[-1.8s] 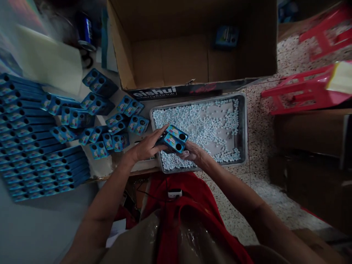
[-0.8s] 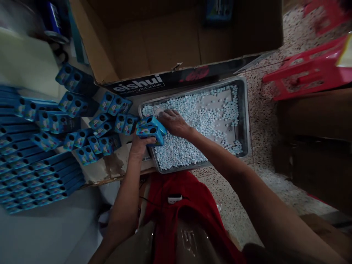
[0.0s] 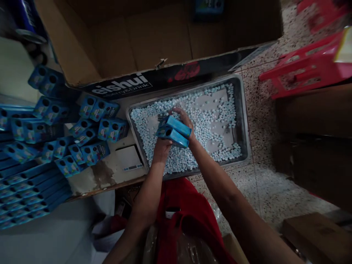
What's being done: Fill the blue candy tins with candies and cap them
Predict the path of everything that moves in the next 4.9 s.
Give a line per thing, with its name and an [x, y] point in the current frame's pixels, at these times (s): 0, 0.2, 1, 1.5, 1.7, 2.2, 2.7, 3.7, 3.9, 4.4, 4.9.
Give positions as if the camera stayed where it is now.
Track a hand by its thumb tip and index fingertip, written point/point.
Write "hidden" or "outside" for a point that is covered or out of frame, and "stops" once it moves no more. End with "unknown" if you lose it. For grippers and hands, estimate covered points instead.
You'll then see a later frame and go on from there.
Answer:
pair of blue candy tins: [174, 131] [179, 138] [168, 141] [166, 136] [165, 135] [155, 140] [171, 133] [164, 134] [164, 139] [163, 139] [154, 130]
left hand: [182, 134]/[175, 121] [189, 155]/[177, 120] [178, 151]/[165, 131] [179, 149]/[163, 128] [176, 145]/[159, 126] [169, 148]/[147, 138] [185, 138]/[166, 128] [177, 146]/[157, 126] [178, 150]/[158, 128] [175, 149]/[156, 129] [167, 145]/[147, 124]
right hand: [177, 118]/[172, 113] [182, 112]/[172, 118] [206, 120]/[185, 126] [200, 124]/[184, 134] [191, 132]/[173, 140] [207, 142]/[211, 131] [188, 136]/[186, 126] [202, 122]/[185, 124] [194, 120]/[178, 121] [195, 119]/[175, 126] [189, 137]/[178, 135]

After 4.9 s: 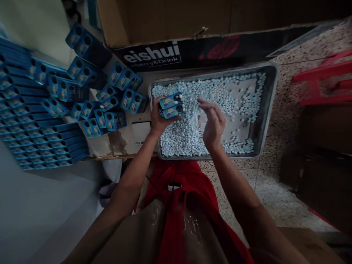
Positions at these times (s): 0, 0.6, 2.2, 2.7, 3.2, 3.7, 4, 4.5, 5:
pair of blue candy tins: [171, 106] [158, 109] [171, 108] [176, 116] [168, 109] [165, 112] [170, 114] [169, 111] [178, 118]
left hand: [180, 123]/[165, 100] [170, 125]/[151, 103] [179, 126]/[164, 98] [185, 132]/[175, 106] [176, 127]/[163, 101] [172, 130]/[160, 104] [175, 131]/[164, 105] [178, 128]/[169, 104] [179, 136]/[173, 107]
right hand: [208, 115]/[195, 112] [175, 147]/[171, 147] unknown

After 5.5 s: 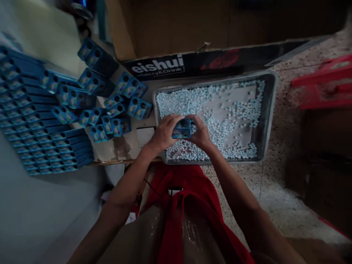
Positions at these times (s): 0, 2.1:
pair of blue candy tins: [182, 128] [201, 74]
left hand: [182, 138]/[185, 119] [108, 105]/[107, 102]
right hand: [181, 135]/[185, 121] [201, 87]/[193, 52]

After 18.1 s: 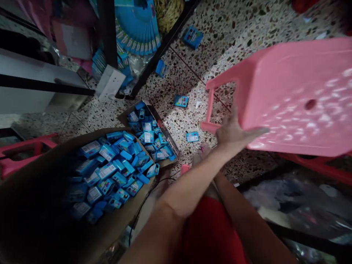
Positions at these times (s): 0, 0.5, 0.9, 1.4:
pink plastic stool: [286, 99] [276, 100] stops
blue tin with white label: [193, 136] [181, 136] hidden hidden
left hand: [267, 125]/[240, 107] [166, 169]/[163, 163] [158, 181]/[158, 173] [168, 157]/[166, 153]

